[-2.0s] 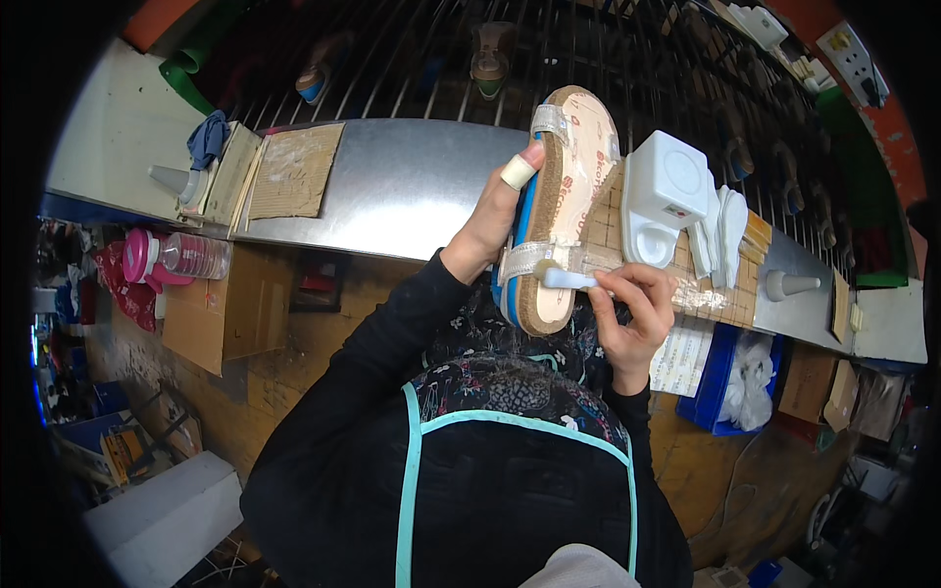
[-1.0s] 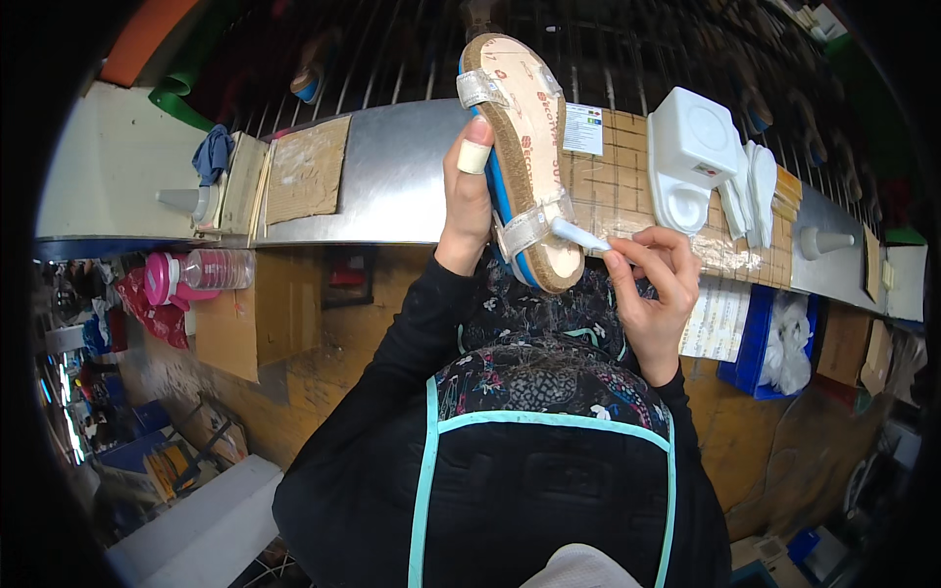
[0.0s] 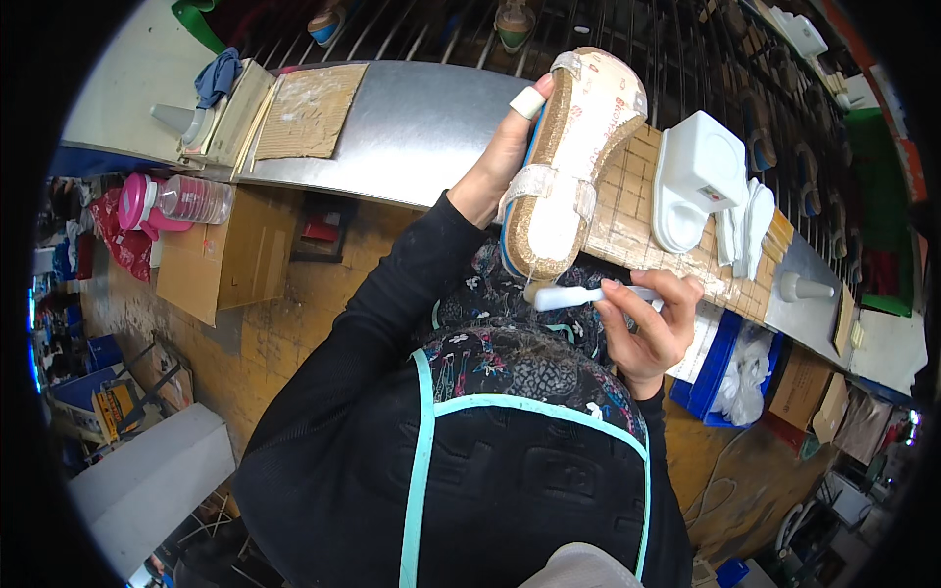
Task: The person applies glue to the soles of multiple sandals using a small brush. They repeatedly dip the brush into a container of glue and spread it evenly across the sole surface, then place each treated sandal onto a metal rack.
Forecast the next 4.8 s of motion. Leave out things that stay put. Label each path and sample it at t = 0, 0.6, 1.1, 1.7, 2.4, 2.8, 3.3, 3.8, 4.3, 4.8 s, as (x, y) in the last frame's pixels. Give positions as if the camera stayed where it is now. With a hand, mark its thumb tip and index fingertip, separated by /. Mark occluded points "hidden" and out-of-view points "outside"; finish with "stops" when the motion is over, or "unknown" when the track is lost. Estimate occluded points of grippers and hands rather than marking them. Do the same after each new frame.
cork-soled sandal with silver straps on a blue last: (569, 162) (592, 186) (601, 199) (593, 179) (570, 160) (595, 180) (591, 184) (592, 179) (594, 169) (590, 98)
small pale blue glue brush: (579, 295) (582, 261) (575, 296) (589, 285) (599, 246) (637, 202) (625, 237) (618, 253) (674, 150) (655, 231)
left hand: (546, 74)/(592, 93) (576, 101)/(616, 132) (582, 115)/(629, 143) (569, 97)/(613, 119) (537, 77)/(589, 93) (576, 109)/(612, 133) (580, 118)/(606, 137) (573, 120)/(603, 135) (565, 120)/(598, 134) (562, 72)/(613, 110)
right hand: (594, 293)/(611, 276) (594, 273)/(609, 256) (582, 301)/(596, 282) (601, 294)/(616, 279) (611, 265)/(624, 252) (644, 216)/(652, 206) (629, 248)/(639, 235) (626, 257)/(634, 245) (681, 170)/(695, 165) (656, 235)/(643, 229)

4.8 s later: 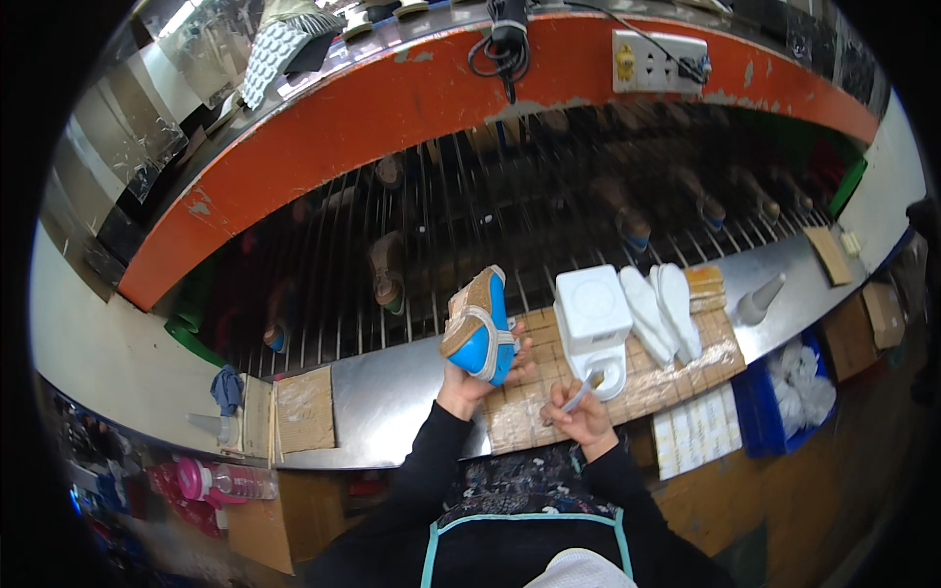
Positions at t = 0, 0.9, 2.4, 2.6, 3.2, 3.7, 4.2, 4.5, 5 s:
cork-soled sandal with silver straps on a blue last: (479, 326) (463, 265) stops
cork-soled sandal marked 507 on a blue last: hidden hidden (593, 201) (594, 210) (527, 411) (429, 432) (416, 428) (430, 429) (493, 411)
small pale blue glue brush: (579, 395) (632, 388) hidden hidden hidden (631, 371) (625, 369) (637, 376) (579, 366)
left hand: (453, 316)/(507, 316) (485, 359)/(530, 350) (543, 385)/(581, 373) (550, 366)/(589, 347) (511, 461)/(527, 411) (457, 475)/(423, 390) (471, 458)/(417, 388) (400, 414)/(429, 369) (512, 396)/(469, 374)
right hand: (582, 397)/(569, 401) (632, 383)/(613, 408) (530, 302)/(533, 270) (540, 317)/(545, 283) (678, 374)/(668, 370) (640, 376)/(644, 375) (634, 370)/(640, 370) (644, 371)/(647, 381) (588, 376)/(593, 366)

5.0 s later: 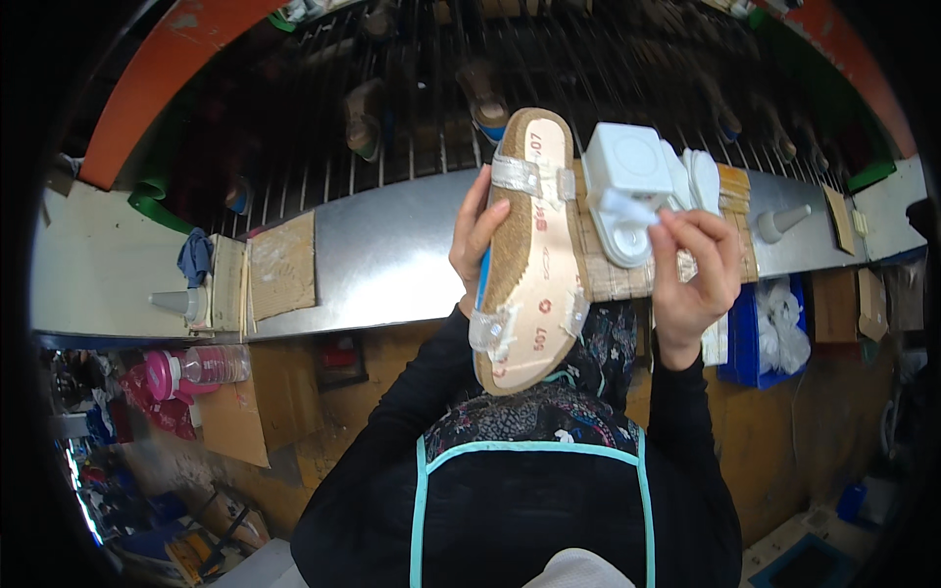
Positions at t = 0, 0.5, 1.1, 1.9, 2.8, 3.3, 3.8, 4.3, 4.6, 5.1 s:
cork-soled sandal marked 507 on a blue last: (526, 253) (531, 270) (537, 271) (529, 268) (518, 260) (511, 260) (509, 262) (507, 249) (505, 240) (504, 228)
small pale blue glue brush: (640, 213) (582, 182) (610, 192) (601, 218) (578, 222) (566, 187) (564, 197) (571, 235) (567, 257) (557, 284)
left hand: (547, 239)/(505, 204) (535, 259)/(519, 251) (543, 261)/(529, 249) (550, 255)/(526, 229) (529, 247)/(505, 230) (526, 247)/(497, 232) (523, 246)/(495, 234) (519, 232)/(492, 217) (521, 223)/(489, 200) (516, 202)/(485, 175)
right hand: (646, 227)/(657, 214) (594, 200)/(601, 187) (619, 206)/(633, 191) (613, 226)/(622, 211) (589, 237)/(599, 221) (581, 208)/(595, 189) (578, 208)/(586, 194) (577, 244)/(585, 226) (574, 266)/(583, 245) (566, 288)/(577, 269)

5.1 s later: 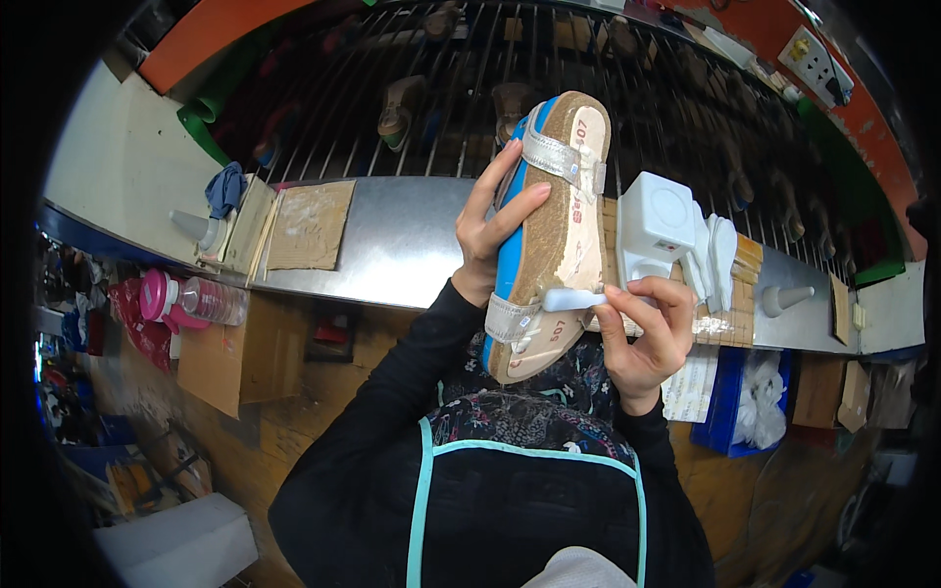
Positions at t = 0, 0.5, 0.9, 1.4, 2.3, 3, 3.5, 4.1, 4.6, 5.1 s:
cork-soled sandal marked 507 on a blue last: (548, 238) (548, 233) (550, 245) (543, 251) (534, 240) (529, 235) (539, 242) (528, 249) (533, 269) (530, 272)
small pale blue glue brush: (585, 298) (583, 301) (615, 248) (599, 300) (596, 331) (572, 329) (596, 324) (556, 346) (579, 318) (572, 338)
left hand: (562, 220)/(547, 187) (560, 216)/(546, 180) (565, 236)/(547, 193) (552, 245)/(545, 207) (543, 231)/(529, 187) (535, 224)/(514, 180) (544, 227)/(524, 181) (554, 248)/(522, 185) (571, 273)/(541, 198) (554, 258)/(545, 206)
right hand: (590, 305)/(607, 288) (592, 306)/(610, 292) (624, 264)/(630, 255) (606, 312)/(611, 302) (599, 335)/(603, 323) (579, 331)/(594, 319) (588, 333)/(609, 320) (570, 340)/(588, 326) (576, 330)/(596, 318) (571, 339)/(593, 323)

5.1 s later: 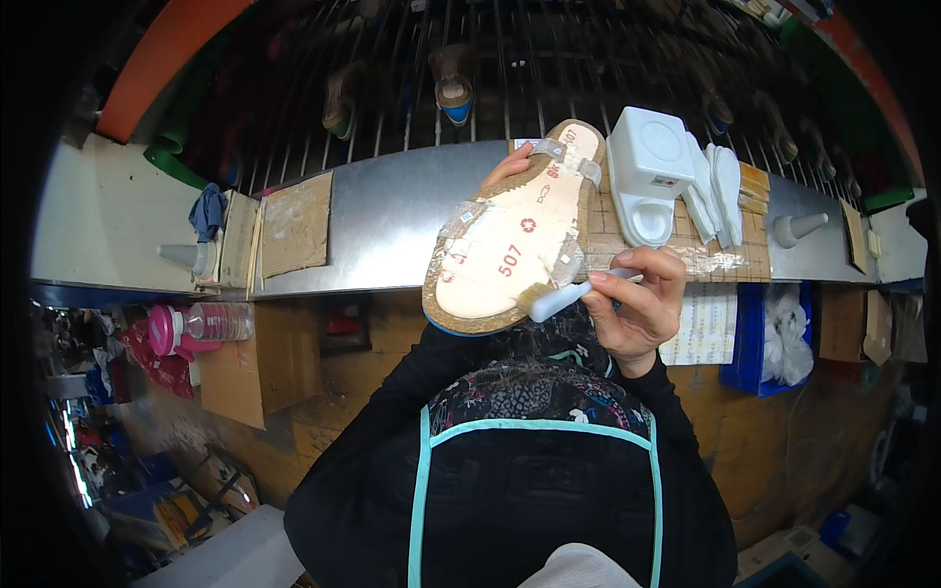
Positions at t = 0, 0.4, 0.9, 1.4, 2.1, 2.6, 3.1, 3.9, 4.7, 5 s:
cork-soled sandal marked 507 on a blue last: (518, 231) (505, 219) (499, 206) (427, 208) (427, 271) (464, 250) (548, 239) (537, 243) (538, 229) (542, 231)
small pale blue glue brush: (570, 295) (584, 270) (535, 237) (646, 240) (663, 232) (669, 246) (583, 223) (566, 184) (571, 216) (575, 182)
left hand: (539, 212)/(523, 158) (555, 225)/(501, 147) (529, 195)/(468, 144) (436, 193)/(415, 140) (391, 239)/(459, 215) (406, 216)/(478, 205) (506, 205)/(548, 195) (513, 232)/(532, 197) (493, 172)/(546, 179) (499, 173)/(551, 179)
right hand: (570, 297)/(590, 276) (585, 281)/(605, 263) (548, 258)/(563, 236) (652, 248)/(658, 243) (675, 234)/(679, 235) (672, 241)/(670, 248) (593, 234)/(599, 217) (578, 197)/(583, 180) (582, 224)/(587, 209) (588, 197)/(594, 181)

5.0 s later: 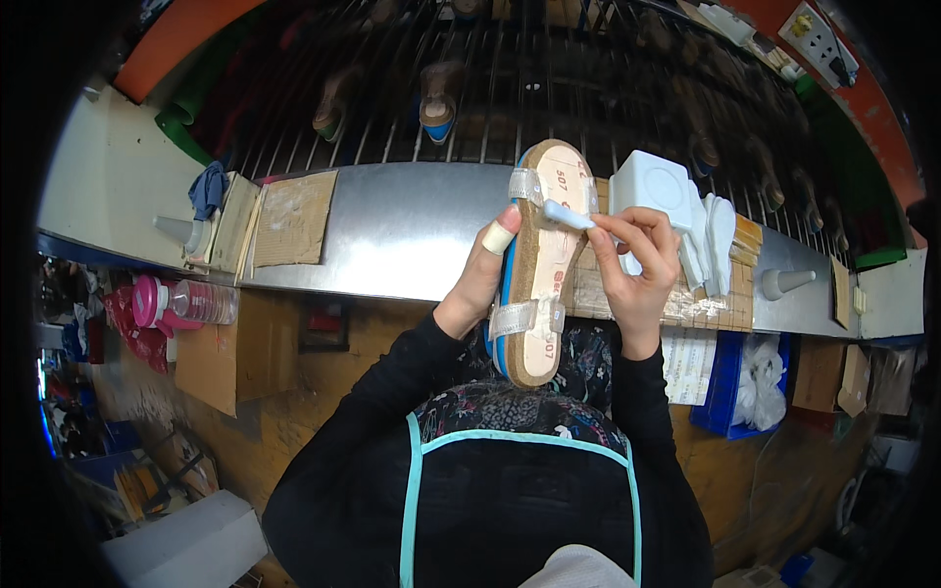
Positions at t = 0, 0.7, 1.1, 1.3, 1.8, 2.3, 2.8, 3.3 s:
cork-soled sandal marked 507 on a blue last: (540, 263) (534, 258) (525, 245) (521, 242) (522, 248) (474, 233) (470, 231) (479, 231)
small pale blue glue brush: (578, 220) (568, 263) (555, 285) (552, 293) (581, 254) (541, 314) (530, 303) (522, 339)
left hand: (507, 202)/(554, 212) (498, 196)/(546, 207) (483, 184)/(533, 187) (478, 178)/(528, 181) (480, 183)/(531, 184) (424, 183)/(476, 175) (427, 193)/(468, 189) (423, 177)/(479, 166)
right hand: (588, 236)/(597, 222) (579, 272)/(585, 256) (567, 293)/(573, 278) (563, 301)/(569, 286) (588, 262)/(597, 248) (551, 319)/(555, 307) (542, 313)/(552, 297) (533, 341)/(538, 324)

